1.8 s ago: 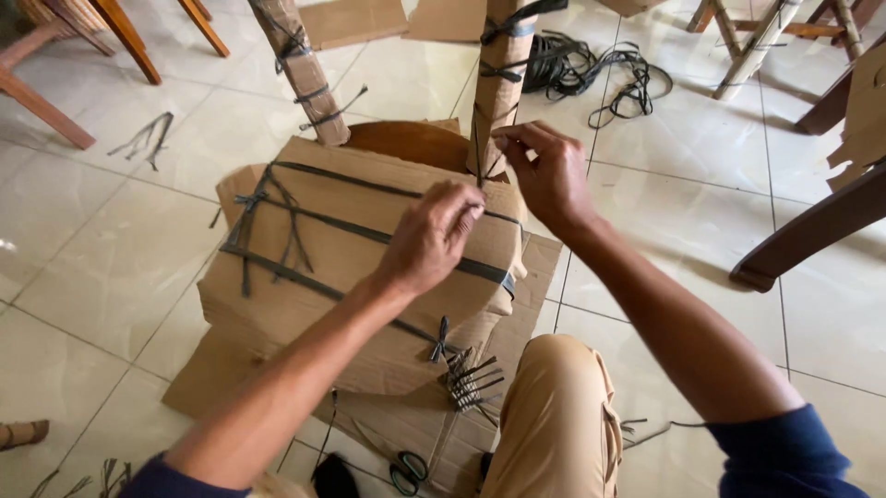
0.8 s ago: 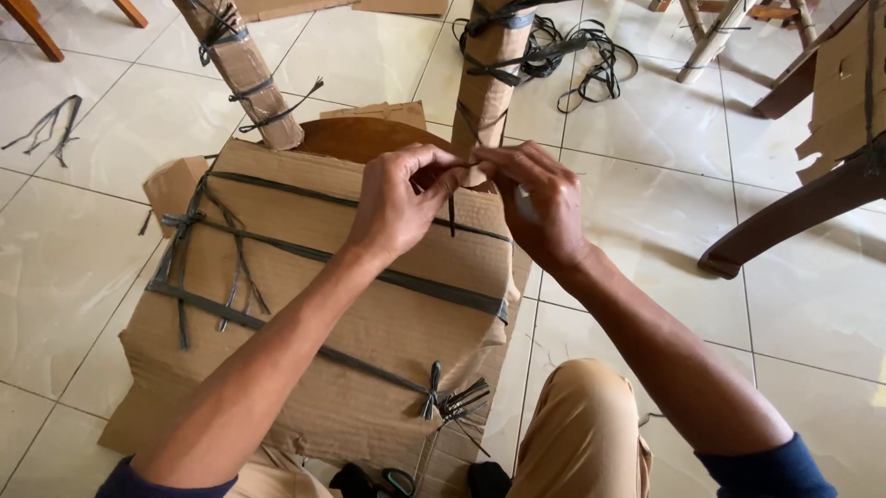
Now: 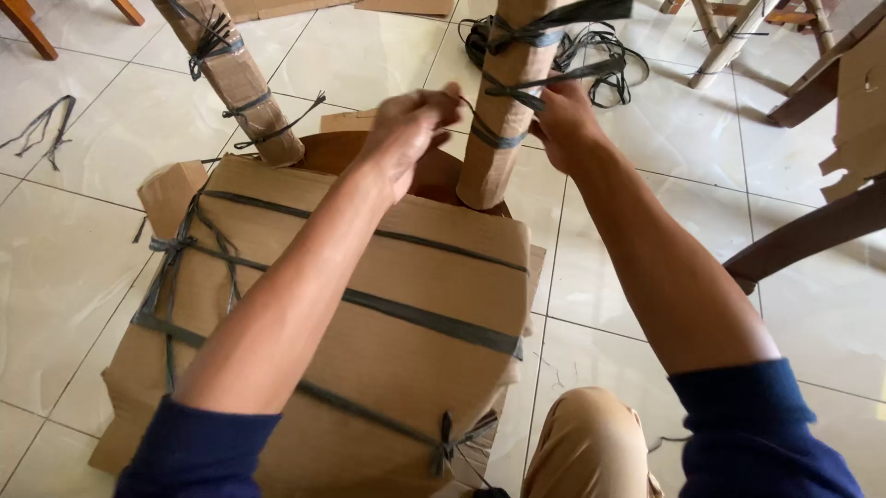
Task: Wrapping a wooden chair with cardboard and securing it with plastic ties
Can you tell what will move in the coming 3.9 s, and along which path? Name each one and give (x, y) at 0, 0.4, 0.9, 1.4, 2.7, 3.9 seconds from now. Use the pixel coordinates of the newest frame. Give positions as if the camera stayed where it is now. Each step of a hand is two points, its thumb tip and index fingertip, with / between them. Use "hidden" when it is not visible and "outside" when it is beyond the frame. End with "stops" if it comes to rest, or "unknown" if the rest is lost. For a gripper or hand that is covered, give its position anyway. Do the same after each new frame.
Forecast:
black plastic tie strip: (494, 140) (492, 141) (470, 141) (488, 166) stops
left hand: (453, 92)/(454, 111) (457, 84)/(464, 95) (475, 138)/(466, 138) (437, 122)/(423, 99) (431, 94)/(441, 120) (416, 100)/(429, 130)
right hand: (523, 78)/(518, 88) (471, 77)/(467, 65) (480, 152)/(481, 135) (536, 183)/(530, 156) (524, 172)/(532, 188) (538, 192)/(518, 177)

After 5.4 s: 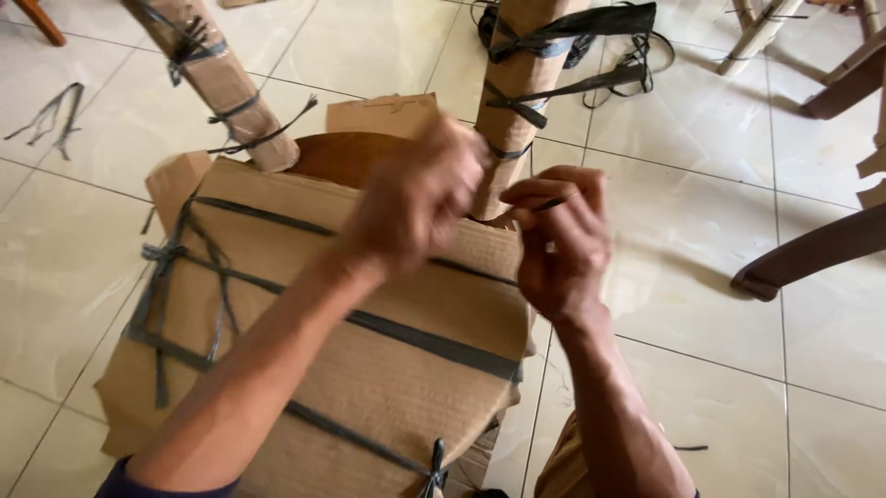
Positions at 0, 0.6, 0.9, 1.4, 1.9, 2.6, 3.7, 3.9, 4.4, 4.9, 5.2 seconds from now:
black plastic tie strip: (507, 155) (512, 141) (509, 143) (493, 150) (505, 168) (508, 146) (510, 144) (509, 146) (519, 153) (539, 148) (535, 144)
left hand: (469, 158)/(466, 169) (497, 156)/(500, 182) (501, 159)/(508, 187) (545, 198)/(531, 202) (489, 165)/(507, 145) (517, 150)/(515, 181) (438, 112)/(444, 124) (444, 113)/(449, 129) (537, 169)/(539, 170) (518, 149)/(534, 127) (523, 163)/(530, 139)
right hand: (515, 205)/(511, 221) (565, 148)/(540, 132) (526, 149)/(519, 146) (503, 166)/(497, 145) (513, 165)/(507, 166) (518, 158)/(518, 177) (550, 153)/(544, 148) (545, 154)/(537, 159) (526, 157)/(523, 153) (532, 144)/(525, 152) (537, 142)/(538, 149)

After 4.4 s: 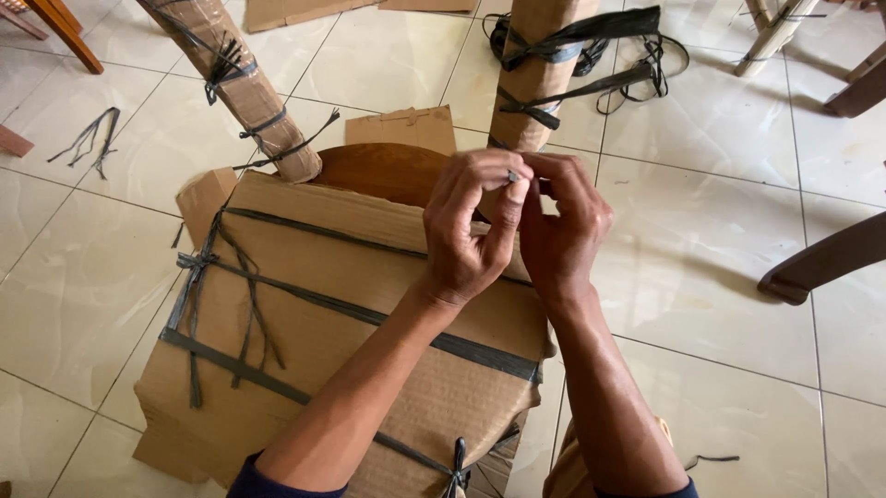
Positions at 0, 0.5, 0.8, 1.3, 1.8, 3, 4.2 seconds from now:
black plastic tie strip: (509, 163) (530, 158) (527, 154) (513, 160) (512, 159) (499, 149) (503, 150)
left hand: (526, 179)/(528, 179) (510, 160)/(524, 138) (517, 173)/(522, 149) (503, 167)/(502, 162) (495, 158)/(500, 148) (503, 171)/(499, 168) (443, 188)/(427, 150)
right hand: (519, 167)/(516, 163) (523, 154)/(517, 162) (529, 152)/(531, 158) (519, 147)/(522, 149) (517, 166)/(514, 163) (505, 160)/(513, 160) (638, 175)/(660, 160)

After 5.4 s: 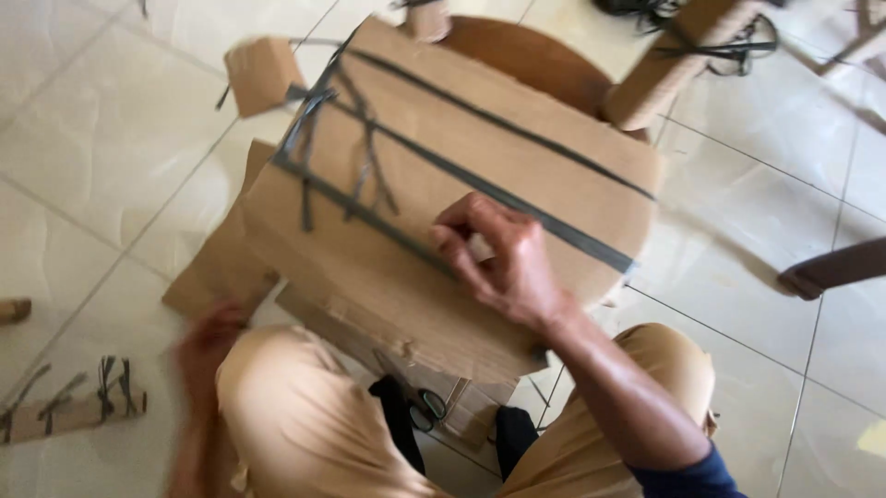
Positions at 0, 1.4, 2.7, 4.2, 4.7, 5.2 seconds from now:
black plastic tie strip: hidden (639, 19) (652, 103) (653, 137) (662, 136) (670, 152)
left hand: (214, 324)/(211, 305) (652, 40)/(649, 49) (676, 154)/(681, 152) (653, 145)/(665, 125) (649, 132)/(644, 128) (632, 118)/(626, 116)
right hand: (439, 235)/(441, 240) (700, 108)/(691, 113) (691, 133)/(688, 113) (683, 136)/(685, 135) (696, 176)/(689, 186) (746, 214)/(726, 236)

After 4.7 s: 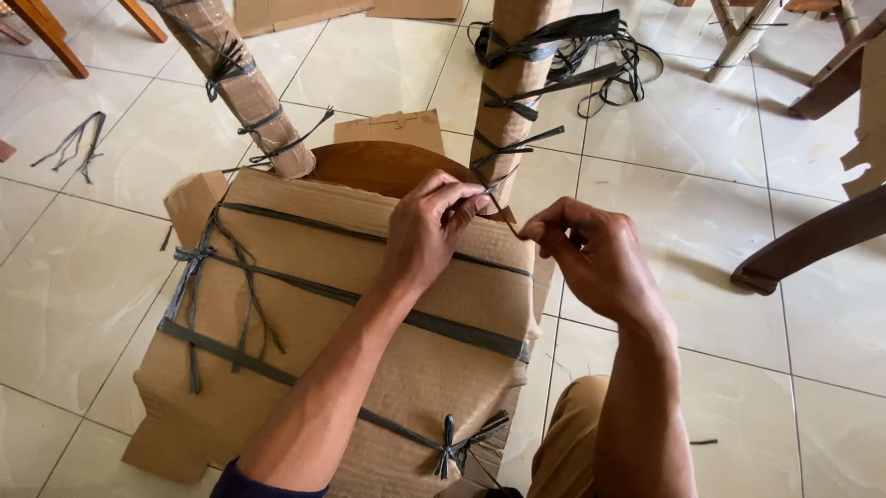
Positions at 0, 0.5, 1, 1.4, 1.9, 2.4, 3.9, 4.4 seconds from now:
black plastic tie strip: (496, 199) (517, 206) (493, 187) stops
left hand: (485, 198)/(484, 194) (473, 188)/(468, 187) (457, 168)/(450, 149) (455, 157)/(464, 154) (453, 155)/(454, 162) (456, 147)/(455, 147) (392, 136)/(409, 156) (476, 210)/(482, 205)
right hand: (532, 227)/(531, 236) (601, 240)/(595, 262) (519, 90)/(517, 99) (400, 135)/(389, 139) (398, 147)/(392, 154) (390, 144)/(393, 149) (582, 187)/(579, 193) (505, 194)/(499, 193)

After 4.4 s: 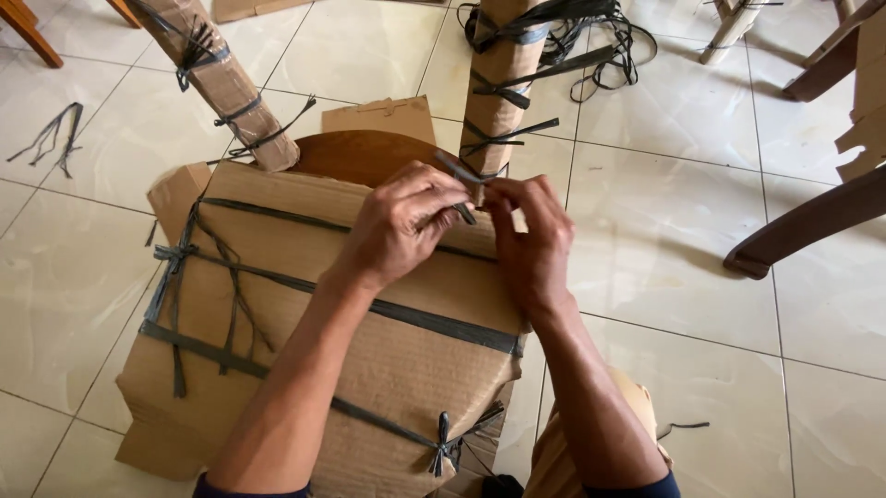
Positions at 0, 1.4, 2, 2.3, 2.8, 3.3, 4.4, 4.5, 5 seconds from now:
black plastic tie strip: (475, 180) (485, 179) (488, 175) (492, 174) (494, 174) (488, 173) (492, 170) stops
left hand: (462, 206)/(468, 201) (476, 185)/(464, 220) (444, 167)/(451, 179) (427, 151)/(444, 161) (424, 147)/(440, 158) (418, 153)/(434, 160) (493, 183)/(497, 179) (498, 179)/(500, 168) (478, 173)/(487, 163)
right hand: (492, 190)/(485, 188) (486, 200)/(478, 203) (534, 175)/(520, 181) (559, 172)/(541, 181) (562, 170)/(540, 173) (518, 175)/(513, 178) (492, 179)/(481, 172) (494, 177)/(483, 173) (502, 165)/(499, 165)

